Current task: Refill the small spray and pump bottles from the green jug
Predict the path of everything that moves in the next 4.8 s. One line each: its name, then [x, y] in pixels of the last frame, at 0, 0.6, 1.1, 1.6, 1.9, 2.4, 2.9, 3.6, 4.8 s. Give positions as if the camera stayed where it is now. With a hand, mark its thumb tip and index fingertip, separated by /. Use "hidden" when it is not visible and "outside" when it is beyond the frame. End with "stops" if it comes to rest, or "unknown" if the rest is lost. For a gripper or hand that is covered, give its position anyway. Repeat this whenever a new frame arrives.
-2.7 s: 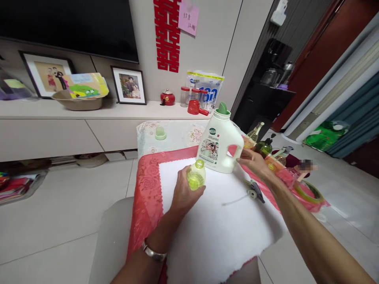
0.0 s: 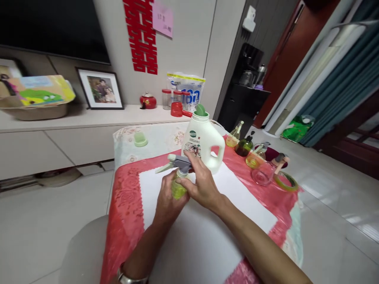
left hand: [188, 187]/[177, 169] [189, 188]/[176, 170] [188, 190]/[178, 170] [186, 187]/[179, 170] [188, 190]/[180, 170] [189, 190]/[177, 169] [190, 188]/[180, 168] [186, 189]/[179, 168] [187, 174]/[181, 167]
right hand: [178, 177]/[182, 150] [179, 177]/[182, 154] [182, 177]/[187, 153] [182, 180]/[177, 171] [188, 177]/[182, 168] [187, 177]/[187, 165] [186, 178]/[188, 167] [184, 178]/[183, 169] [174, 197]/[174, 175]

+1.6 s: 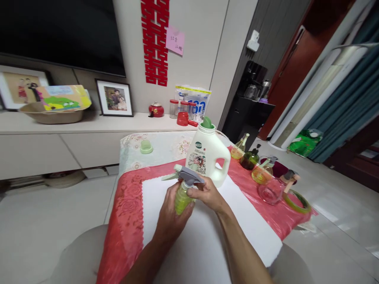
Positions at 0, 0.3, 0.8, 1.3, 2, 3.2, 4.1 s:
yellow ribbed spray bottle: [182, 199] [186, 198] [186, 198] [186, 198] [184, 200] [186, 203] [184, 210]
left hand: [191, 200]/[184, 181] [192, 203]/[185, 181] [193, 202]/[183, 179] [194, 201]/[186, 178] [190, 202]/[185, 179] [193, 186]/[186, 178] [192, 192]/[188, 181]
right hand: [187, 192]/[183, 182] [193, 188]/[187, 179] [192, 189]/[192, 176] [191, 190]/[193, 178] [189, 189]/[189, 180] [178, 210]/[179, 185] [175, 215]/[180, 196]

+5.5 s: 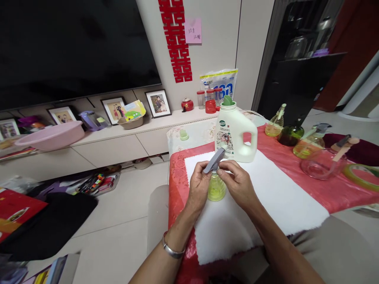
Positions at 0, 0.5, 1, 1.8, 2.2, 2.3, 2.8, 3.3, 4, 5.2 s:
grey and green trigger spray head: [215, 161] [215, 162] [216, 164] [217, 165] [216, 169] [216, 169] [212, 168] [212, 167] [214, 163] [217, 163]
left hand: [212, 169]/[212, 164] [211, 168]/[210, 165] [214, 174]/[210, 167] [210, 169]/[209, 166] [214, 174]/[212, 167] [214, 174]/[213, 167] [210, 171]/[211, 167] [211, 173]/[211, 167] [208, 173]/[210, 171] [208, 176]/[211, 172]
right hand: [219, 169]/[215, 168] [215, 171]/[213, 167] [215, 175]/[215, 170] [215, 175]/[212, 170] [213, 176]/[217, 170] [213, 177]/[216, 168] [215, 174]/[214, 168] [212, 175]/[215, 169] stops

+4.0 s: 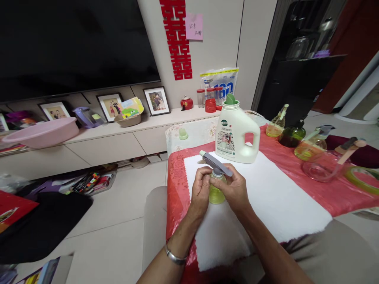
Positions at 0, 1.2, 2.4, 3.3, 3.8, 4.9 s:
yellow ribbed spray bottle: [217, 192] [215, 191] [216, 190] [224, 195] [218, 190] [226, 182]
grey and green trigger spray head: [216, 165] [219, 164] [220, 165] [232, 150] [227, 148] [247, 150]
left hand: [209, 175]/[211, 173] [210, 178]/[212, 173] [208, 178]/[210, 171] [228, 208]/[232, 186] [228, 202]/[226, 177] [220, 189]/[227, 178]
right hand: [211, 179]/[214, 168] [212, 178]/[214, 170] [216, 178]/[212, 170] [232, 165]/[217, 163] [222, 163]/[214, 160] [235, 159]/[232, 157]

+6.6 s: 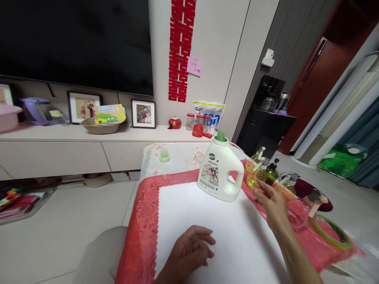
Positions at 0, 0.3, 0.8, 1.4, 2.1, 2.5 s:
pale green detergent jug: [220, 170] [220, 170] [221, 170] [215, 180] [218, 181] [218, 181]
left hand: [209, 250]/[210, 235] [209, 249]/[209, 234] [207, 245]/[206, 231] [204, 239]/[201, 224] [204, 233]/[201, 233] [209, 241]/[194, 201]
right hand: [251, 187]/[253, 182] [237, 207]/[232, 196] [232, 172]/[235, 165] [229, 174]/[229, 174] [213, 230]/[206, 219] [221, 242]/[217, 213]

